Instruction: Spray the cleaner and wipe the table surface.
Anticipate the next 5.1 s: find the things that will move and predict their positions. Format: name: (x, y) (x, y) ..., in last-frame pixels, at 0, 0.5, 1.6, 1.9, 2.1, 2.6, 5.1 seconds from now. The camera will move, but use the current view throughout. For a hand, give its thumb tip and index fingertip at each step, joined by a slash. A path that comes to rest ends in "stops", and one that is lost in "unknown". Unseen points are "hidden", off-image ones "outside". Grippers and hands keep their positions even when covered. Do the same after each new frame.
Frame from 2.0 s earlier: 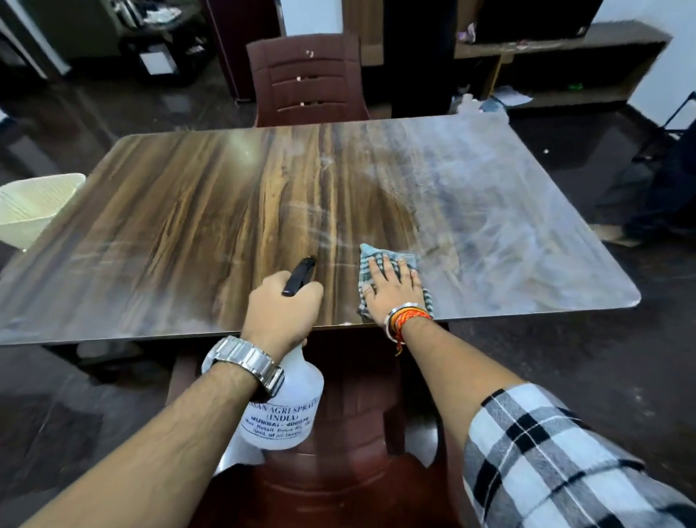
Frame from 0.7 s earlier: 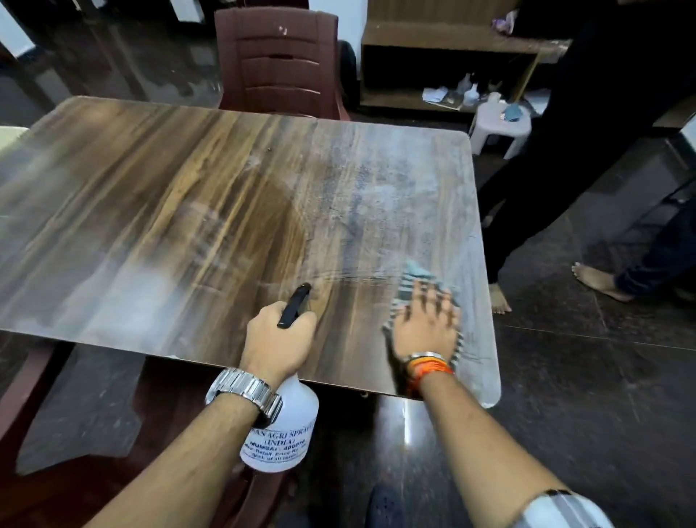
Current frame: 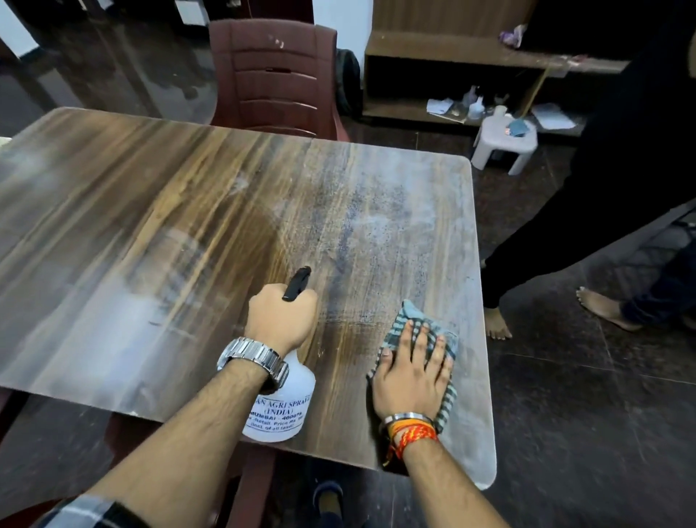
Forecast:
white spray bottle with black nozzle: (280, 383) (280, 297) (249, 263) (239, 252) (250, 295) (268, 333) hidden
blue striped cloth: (416, 363) (430, 290) (374, 288) (305, 298) (422, 312) (363, 345) hidden
left hand: (306, 294)/(308, 317) (299, 228)/(299, 243) unknown
right hand: (387, 358)/(410, 331) (408, 280)/(436, 264) (344, 284)/(364, 266) (277, 307)/(283, 278) (397, 309)/(415, 283) (337, 356)/(343, 322) unknown

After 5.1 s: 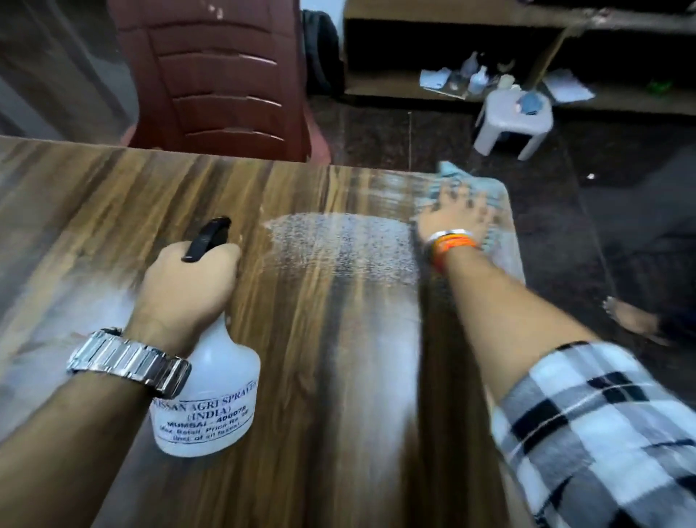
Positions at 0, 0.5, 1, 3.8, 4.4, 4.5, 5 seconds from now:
white spray bottle with black nozzle: hidden hidden (288, 410) outside outside outside outside
blue striped cloth: hidden (391, 262) (431, 293) (503, 294) (482, 445) (523, 471) (506, 416)

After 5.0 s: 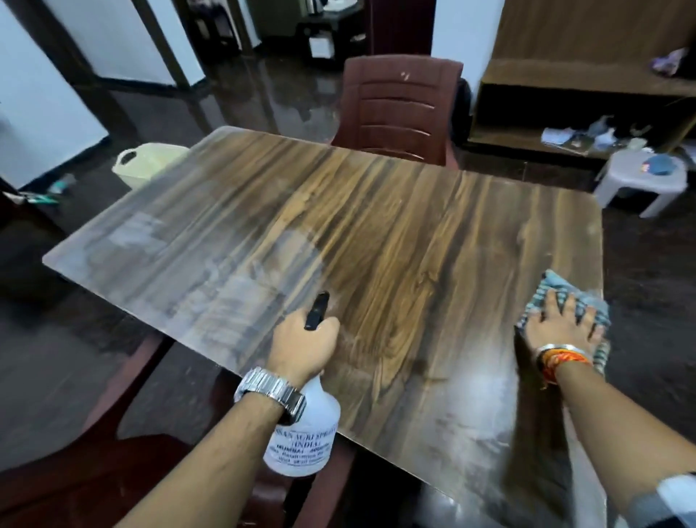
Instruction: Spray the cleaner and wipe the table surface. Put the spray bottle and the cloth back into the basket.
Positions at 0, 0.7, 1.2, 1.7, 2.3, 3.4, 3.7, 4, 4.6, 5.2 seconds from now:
white spray bottle with black nozzle: (304, 414) (109, 398) outside outside outside (32, 169) (49, 145) (60, 115) (117, 133) (132, 157)
blue striped cloth: (565, 319) (297, 292) (354, 361) (319, 282) (147, 269) (173, 213) (155, 175) (158, 160) (179, 169) (169, 173)
left hand: (330, 322)/(323, 339) (173, 316)/(161, 327) (84, 312)/(68, 324) (21, 310)/(7, 319) outside (83, 154)/(73, 156) (92, 133)/(87, 137) (84, 104)/(90, 113) (139, 130)/(133, 134) (139, 171)/(145, 157)
right hand: (535, 311)/(550, 296) (259, 296)/(270, 275) (306, 353)/(337, 340) (278, 276)/(302, 265) (105, 266)/(120, 248) (138, 193)/(161, 191) (131, 172)/(138, 156) (137, 146)/(149, 139) (164, 158)/(172, 152) (157, 158)/(163, 154)

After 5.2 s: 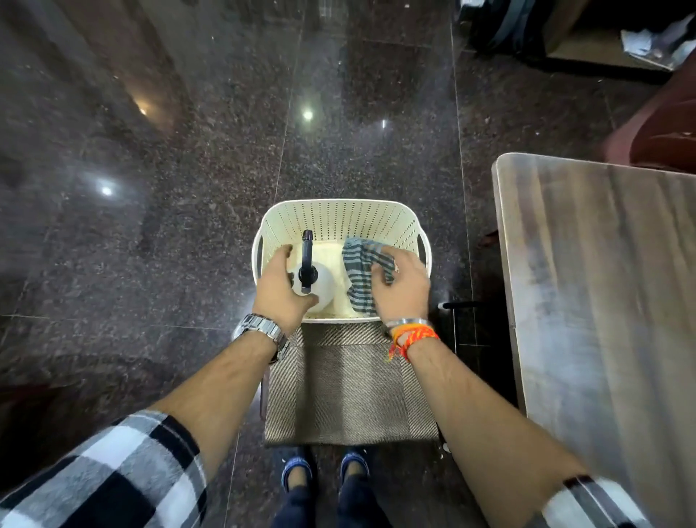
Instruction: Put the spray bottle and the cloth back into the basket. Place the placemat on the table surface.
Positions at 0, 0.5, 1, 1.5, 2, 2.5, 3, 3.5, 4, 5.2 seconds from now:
brown woven placemat: (348, 381) (347, 375) (348, 391) (409, 445) outside outside outside outside outside outside
left hand: (318, 298)/(291, 249) (290, 417)/(261, 412) (279, 432)/(272, 429) (295, 504)/(285, 494) outside outside outside outside outside (546, 449)/(511, 373)
right hand: (380, 266)/(381, 249) (407, 408)/(426, 399) (422, 419)/(421, 416) outside outside outside outside outside outside (588, 455)/(611, 397)

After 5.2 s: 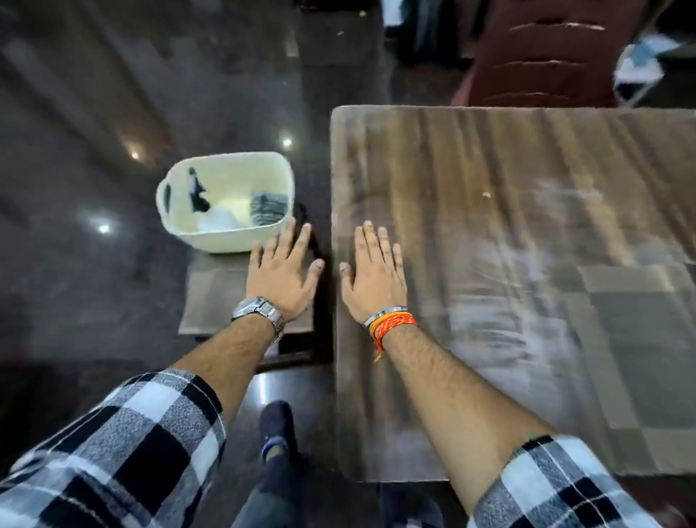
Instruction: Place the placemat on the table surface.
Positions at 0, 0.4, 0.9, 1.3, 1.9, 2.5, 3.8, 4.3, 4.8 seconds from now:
brown woven placemat: (231, 292) (231, 292) (231, 292) (235, 294) (228, 255) (316, 183) (543, 179) (559, 174) (568, 173)
left hand: (318, 263)/(305, 226) (193, 300)/(179, 276) (207, 319)/(191, 302) (179, 314)/(193, 301) (174, 246)/(198, 231) outside (561, 159)/(576, 151) (557, 151)/(566, 135) (569, 146)/(577, 130)
right hand: (347, 264)/(361, 227) (241, 301)/(251, 272) (276, 311)/(303, 295) (286, 303)/(297, 292) (261, 285)/(293, 285) (417, 212)/(427, 220) (556, 167)/(585, 167) (575, 160)/(605, 165) (587, 156)/(617, 160)

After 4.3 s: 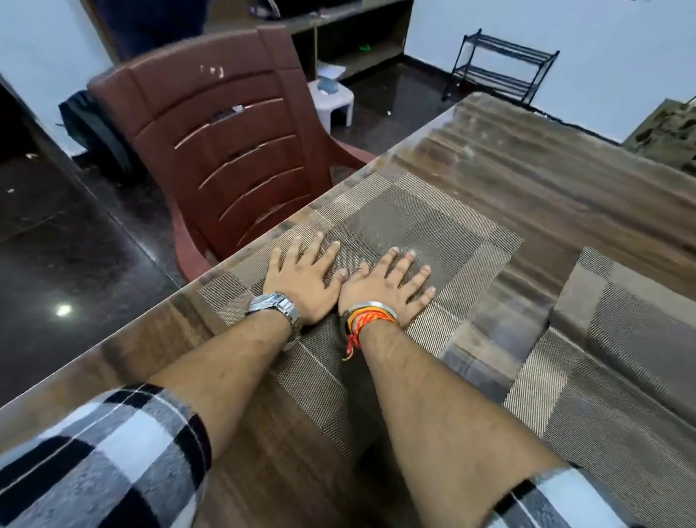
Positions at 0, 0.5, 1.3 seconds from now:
brown woven placemat: (364, 288) (371, 276) (372, 274)
left hand: (342, 266)/(335, 237) (349, 250)/(342, 222) (349, 249)/(341, 221)
right hand: (367, 266)/(399, 249) (373, 249)/(403, 234) (374, 248)/(402, 232)

